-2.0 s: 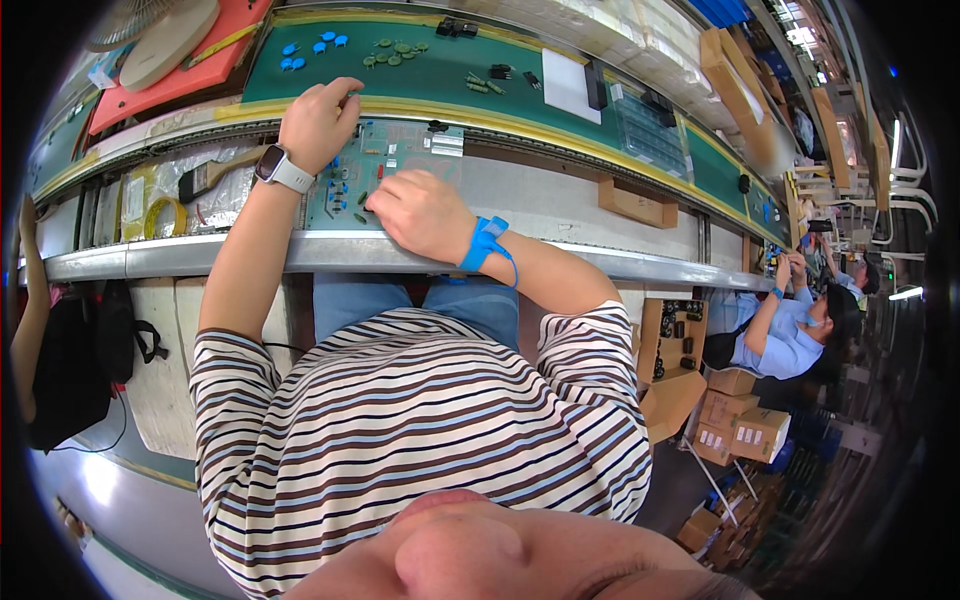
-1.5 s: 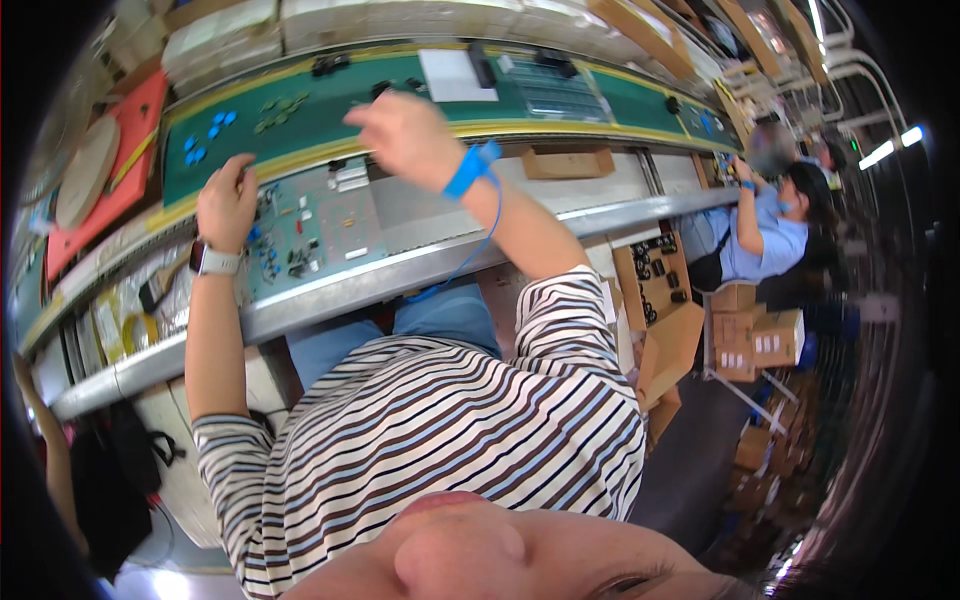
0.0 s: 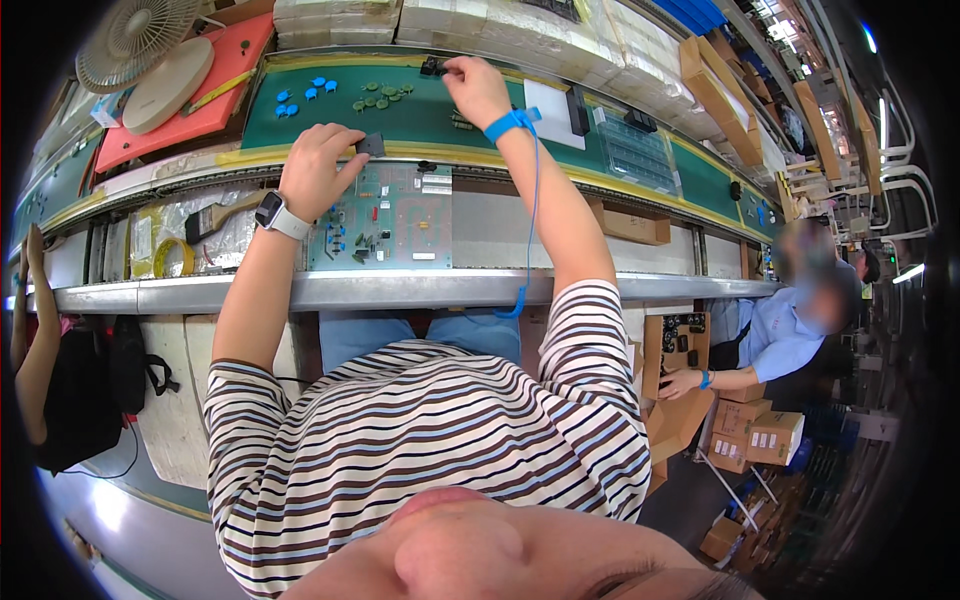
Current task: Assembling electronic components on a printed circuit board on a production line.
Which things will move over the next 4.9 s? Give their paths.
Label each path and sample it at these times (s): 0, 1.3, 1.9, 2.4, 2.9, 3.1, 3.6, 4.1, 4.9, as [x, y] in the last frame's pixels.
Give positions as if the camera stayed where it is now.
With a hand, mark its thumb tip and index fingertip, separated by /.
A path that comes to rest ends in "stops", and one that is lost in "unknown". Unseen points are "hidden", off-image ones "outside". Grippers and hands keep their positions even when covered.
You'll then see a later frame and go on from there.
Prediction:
dark gray cube relay: [370, 144] [382, 173] stops
black rectangular box capacitor: [579, 122] [585, 103] [506, 127] [408, 167] [396, 218] stops
small black connector: [437, 67] hidden [397, 153] [380, 169] [359, 149] [356, 154] [364, 179] stops
left hand: [361, 156]/[360, 137] [344, 163]/[352, 142] [386, 194]/[400, 145] [383, 182]/[388, 154] [355, 160]/[362, 135] [353, 162]/[360, 140] [354, 183]/[360, 168] [358, 185]/[360, 171] [364, 181]/[364, 175]
right hand: [447, 75]/[445, 66] [566, 112]/[573, 110] [386, 169]/[392, 154] [395, 182]/[394, 158] [386, 236]/[388, 212] [386, 235]/[387, 214] [387, 237]/[387, 213] [393, 234]/[385, 212] [393, 232]/[387, 214]

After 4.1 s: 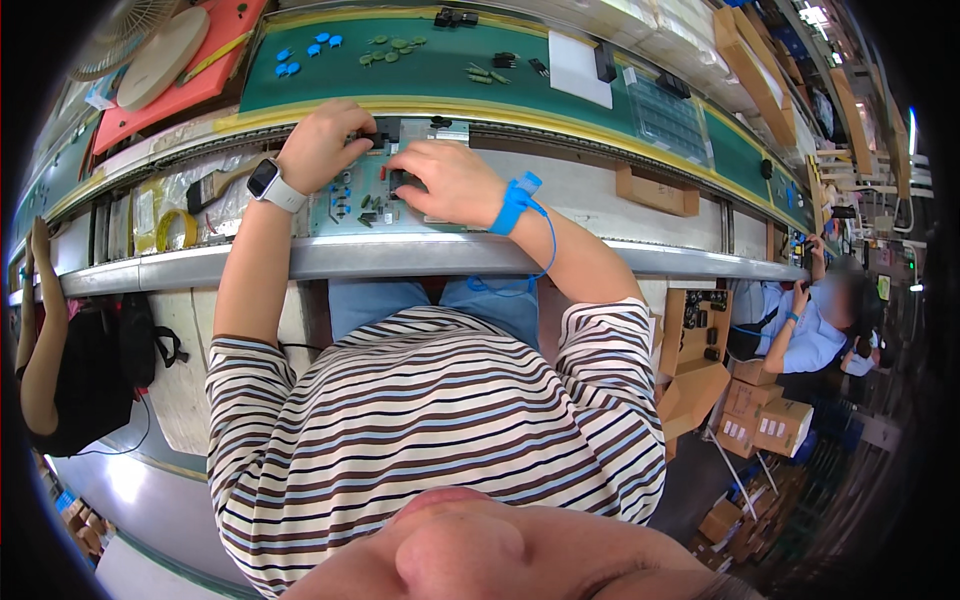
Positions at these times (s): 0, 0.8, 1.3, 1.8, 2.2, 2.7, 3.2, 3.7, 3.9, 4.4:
left hand: [364, 143]/[366, 128] [370, 139]/[370, 132] [372, 133]/[370, 124] [370, 133]/[371, 120] [371, 131]/[372, 118] [376, 129]/[378, 117] stops
right hand: [402, 195]/[393, 172] [401, 192]/[394, 174] [402, 191]/[395, 172] [403, 192]/[398, 174] [405, 191]/[399, 174] [410, 190]/[403, 170] [416, 191]/[410, 171] [414, 188]/[409, 167] [414, 173]/[414, 161] [420, 192]/[408, 168]

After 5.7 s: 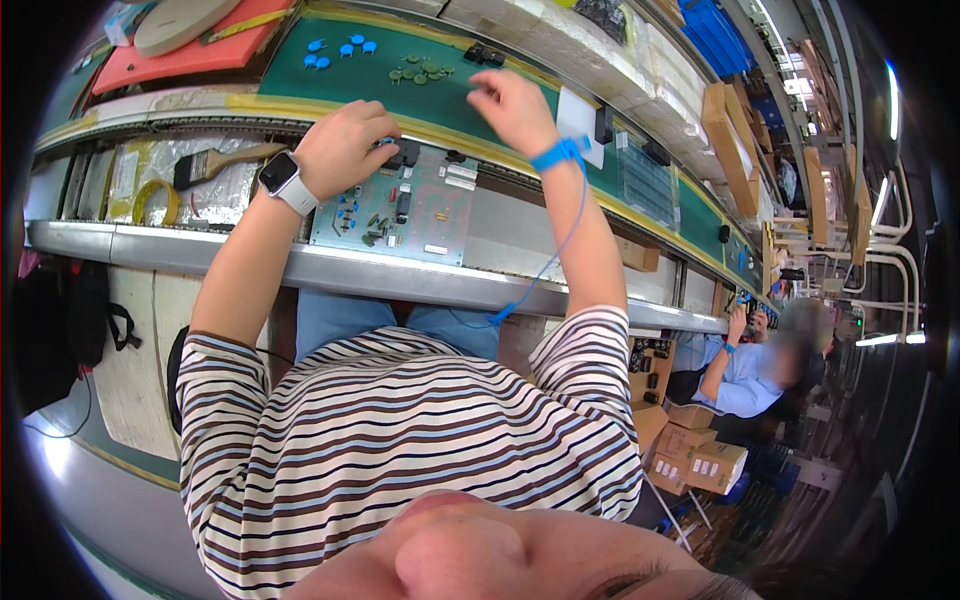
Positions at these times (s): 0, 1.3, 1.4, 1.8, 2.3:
small black connector: [494, 58] [443, 145] [442, 145] [439, 148] [429, 154]
left hand: [389, 149]/[390, 135] [383, 136]/[382, 125] [383, 135]/[382, 124] [385, 135]/[383, 124] [364, 96]/[365, 84]
right hand: [473, 97]/[475, 83] [434, 152]/[439, 140] [434, 152]/[440, 141] [431, 156]/[436, 145] [343, 275]/[334, 245]

